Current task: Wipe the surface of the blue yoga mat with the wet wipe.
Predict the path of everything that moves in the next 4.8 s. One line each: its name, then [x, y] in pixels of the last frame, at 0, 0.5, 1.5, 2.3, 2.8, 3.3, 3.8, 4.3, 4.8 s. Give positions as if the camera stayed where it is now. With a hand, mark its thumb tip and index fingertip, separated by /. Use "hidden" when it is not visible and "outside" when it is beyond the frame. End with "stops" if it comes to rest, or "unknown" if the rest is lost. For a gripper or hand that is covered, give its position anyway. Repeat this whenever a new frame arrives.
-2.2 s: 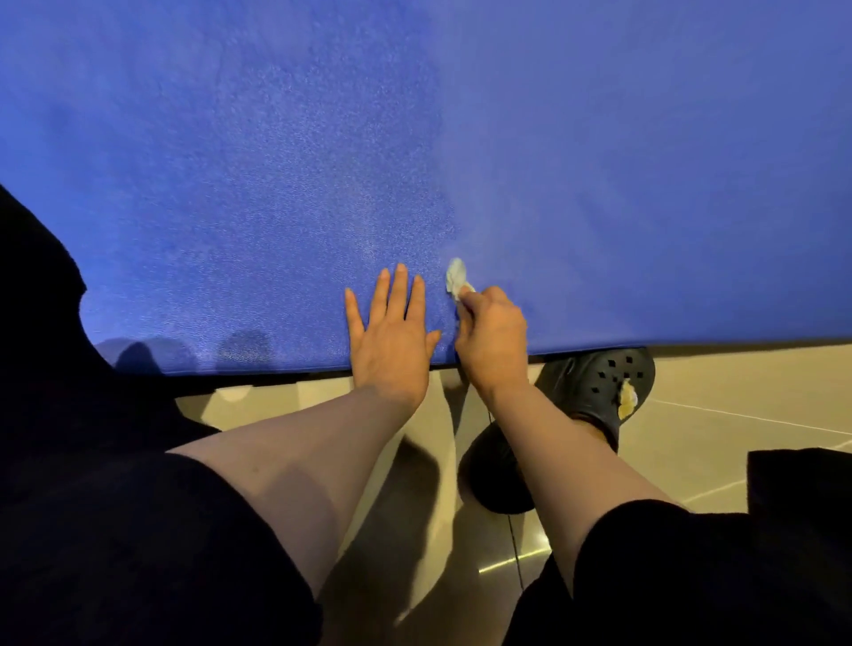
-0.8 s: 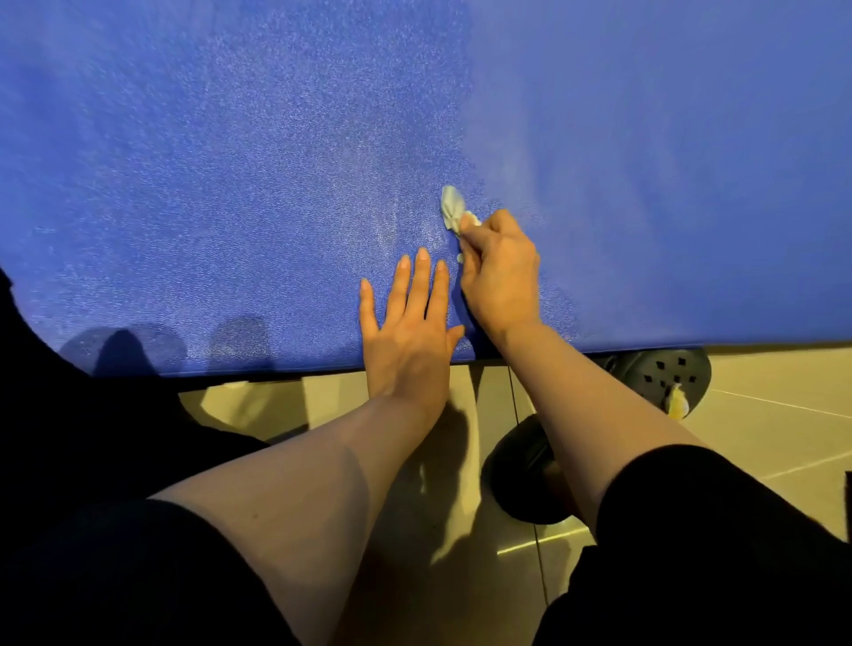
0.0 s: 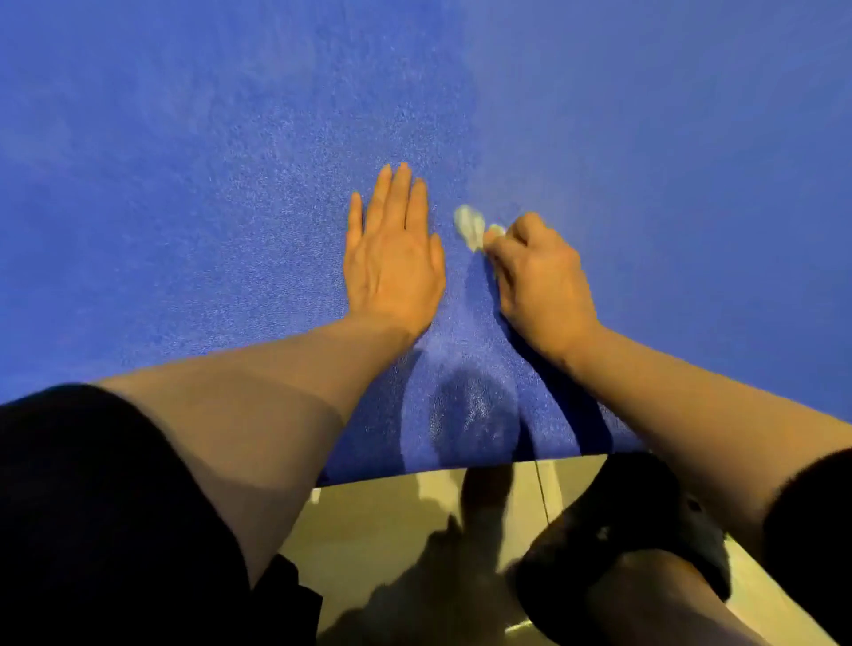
white wet wipe: [473, 226] [452, 217] [478, 219] [482, 107] [450, 97] [431, 52] outside outside outside
left hand: [426, 227]/[410, 169] [423, 215]/[404, 160] [429, 203]/[407, 141] [427, 213]/[405, 155] [425, 214]/[401, 155] [413, 96]/[394, 32] [417, 6]/outside [423, 4]/outside [423, 4]/outside
right hand: [501, 251]/[502, 251] [473, 229]/[479, 233] [517, 248]/[488, 228] [493, 148]/[490, 142] [463, 127]/[463, 121] [453, 88]/[448, 86] outside/[475, 4] outside outside

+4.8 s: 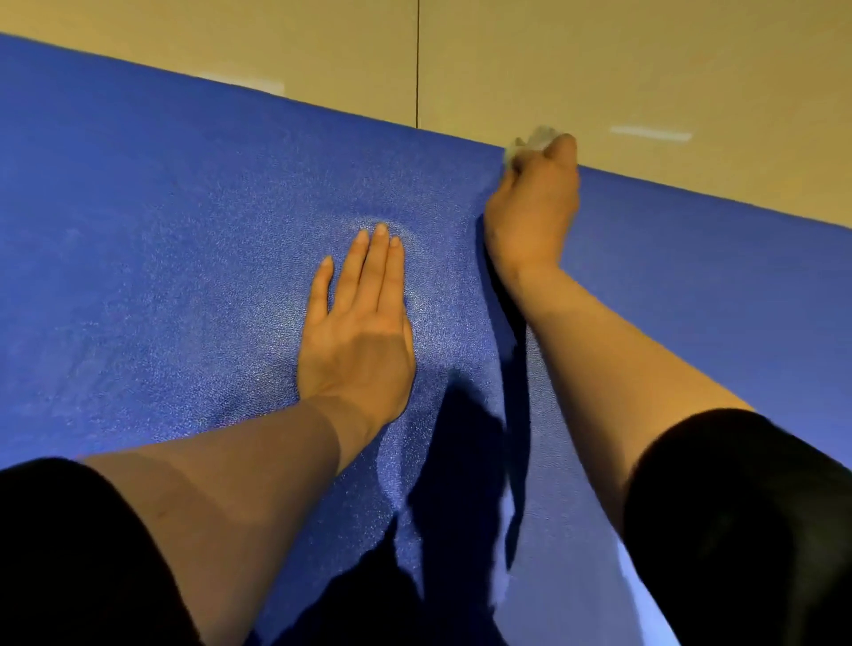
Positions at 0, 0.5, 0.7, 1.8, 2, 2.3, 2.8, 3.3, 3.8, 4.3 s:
white wet wipe: [530, 144] [471, 130] [520, 149] [507, 251] [470, 282] [453, 333] [424, 421] [412, 498] [409, 568] [435, 640]
left hand: [392, 299]/[384, 236] [391, 298]/[381, 239] [395, 300]/[386, 239] [392, 294]/[384, 227] [388, 288]/[382, 223] [401, 348]/[405, 281] [396, 454]/[400, 376] [380, 532]/[382, 449] [358, 597]/[364, 512] outside/[357, 574]
right hand: [522, 174]/[509, 184] [475, 167]/[467, 154] [528, 191]/[519, 168] [493, 300]/[511, 251] [470, 346]/[482, 303] [425, 399]/[461, 336] [407, 499]/[431, 412] [425, 577]/[426, 490] outside/[426, 554] outside/[445, 612]

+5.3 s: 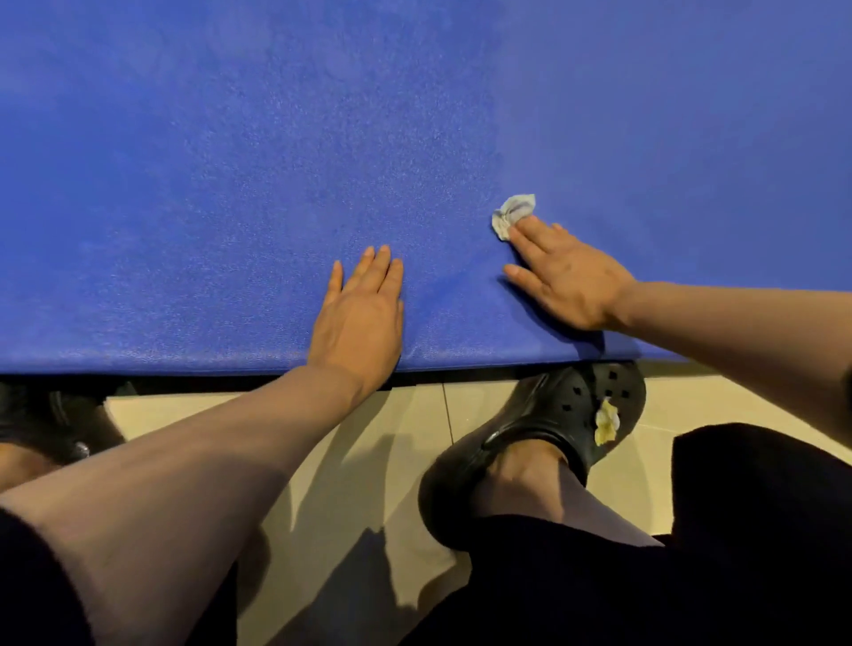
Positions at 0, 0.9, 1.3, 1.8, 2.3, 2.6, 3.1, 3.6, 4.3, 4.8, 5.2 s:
white wet wipe: [513, 214] [513, 303] [468, 345] [539, 305] [584, 259] [527, 262] [559, 205] [521, 215] [512, 187] [514, 144] [526, 111]
left hand: [393, 291]/[392, 247] [417, 340]/[408, 288] [447, 349]/[447, 299] [482, 322]/[478, 272] [479, 325]/[470, 271] [470, 320]/[460, 265] [472, 283]/[465, 230] [475, 249]/[466, 187] [480, 237]/[467, 179] [471, 223]/[451, 157] [474, 219]/[448, 153]
right hand: [505, 266]/[508, 222] [518, 371]/[515, 306] [489, 414]/[466, 345] [551, 369]/[539, 313] [549, 299]/[573, 271] [524, 320]/[527, 271] [516, 246]/[551, 229] [498, 266]/[513, 232] [489, 242]/[504, 204] [489, 200]/[510, 163] [500, 168]/[519, 131]

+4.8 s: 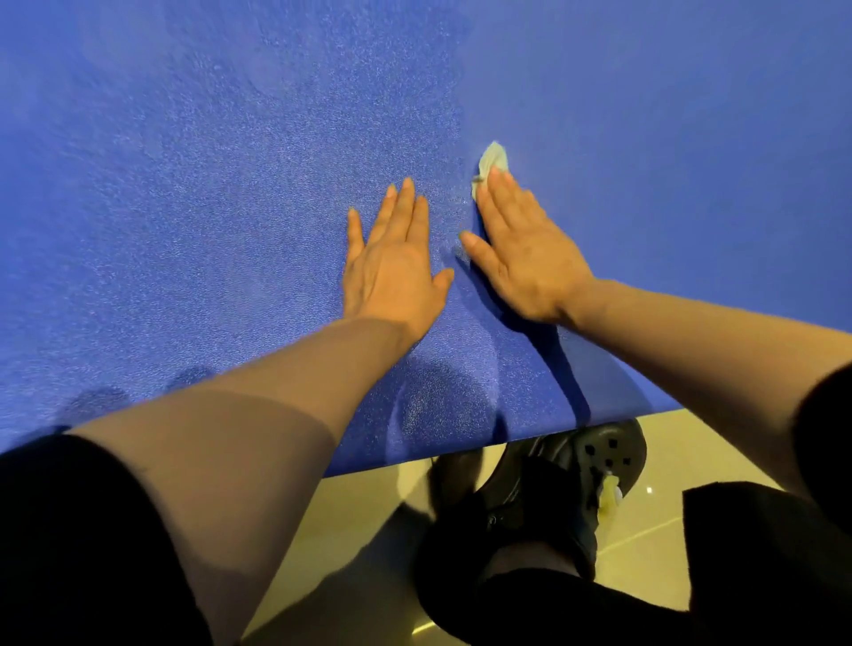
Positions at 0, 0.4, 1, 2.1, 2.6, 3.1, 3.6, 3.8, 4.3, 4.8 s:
white wet wipe: [490, 165] [502, 118] [491, 128] [473, 102] [457, 94] [445, 48] outside outside outside outside
left hand: [446, 260]/[416, 182] [448, 253]/[412, 176] [453, 252]/[414, 176] [460, 250]/[412, 176] [468, 246]/[423, 173] [428, 163]/[393, 40] [448, 130]/outside [447, 138]/outside [445, 131]/outside [444, 135]/outside
right hand: [465, 239]/[485, 182] [475, 192]/[494, 138] [485, 203]/[487, 145] [456, 177]/[468, 122] [445, 167]/[451, 101] [451, 120]/[438, 54] outside [429, 1]/outside outside outside

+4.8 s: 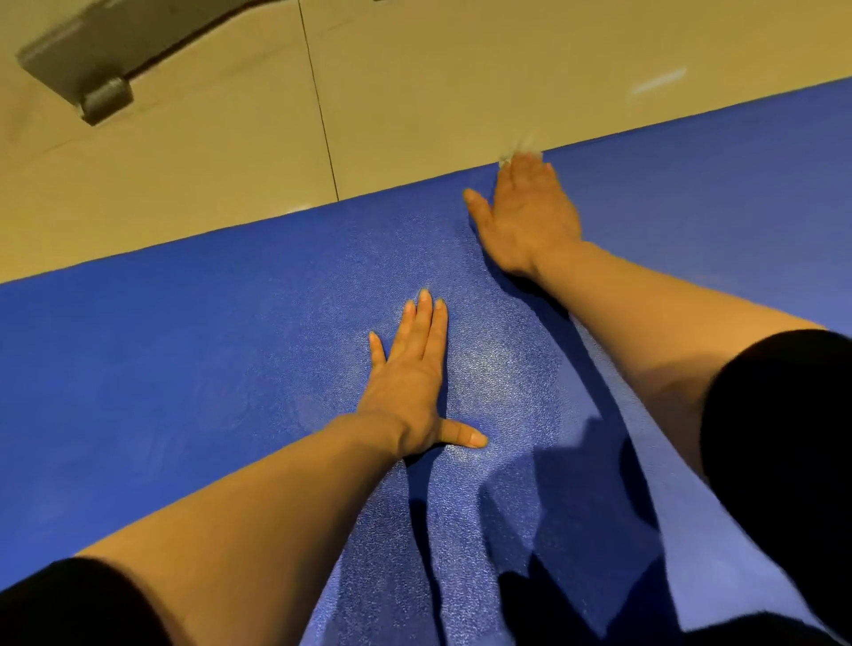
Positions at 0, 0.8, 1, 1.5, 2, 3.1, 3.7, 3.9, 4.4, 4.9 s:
white wet wipe: [522, 153] [538, 145] [577, 145] [537, 177] [492, 229] [601, 295] [566, 387] [548, 437] [631, 495] [676, 535]
left hand: [488, 444]/[442, 297] [490, 440]/[442, 293] [489, 438]/[442, 292] [490, 439]/[444, 293] [487, 434]/[442, 291] [503, 558]/[462, 447] [514, 607]/[478, 503] [523, 629]/[488, 525] outside/[511, 580] outside/[526, 614]
right hand: [474, 197]/[512, 157] [501, 203]/[531, 151] [516, 198]/[564, 155] [482, 245]/[524, 192] [457, 307]/[484, 246] [546, 370]/[582, 297] [512, 467]/[549, 391] [522, 526]/[539, 437] [584, 584]/[607, 490] [611, 618]/[646, 524]

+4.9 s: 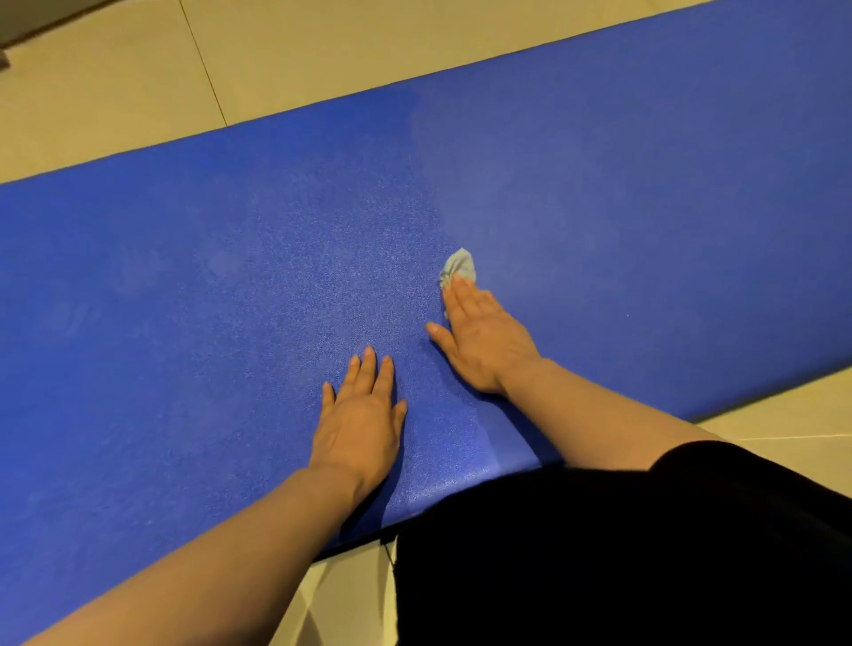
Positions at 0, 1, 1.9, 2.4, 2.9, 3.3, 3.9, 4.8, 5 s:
white wet wipe: [458, 269] [462, 369] [443, 439] [485, 402] [495, 410] [504, 416] [516, 425] [575, 372] [489, 380]
blue yoga mat: [359, 286] [359, 286] [359, 286] [359, 286] [377, 69] [247, 68] [379, 281] stops
left hand: [400, 393]/[382, 346] [435, 425]/[424, 373] [448, 496]/[436, 403] [434, 463]/[451, 394] outside [157, 195]/[151, 164] [479, 506]/[436, 420] [483, 439]/[457, 380] [451, 399]/[438, 346]
right hand: [430, 326]/[447, 278] [436, 439]/[454, 383] [424, 534]/[437, 448] [493, 462]/[483, 411] outside [330, 177]/[280, 126] [521, 523]/[513, 452] [542, 428]/[554, 379] [489, 449]/[476, 387]

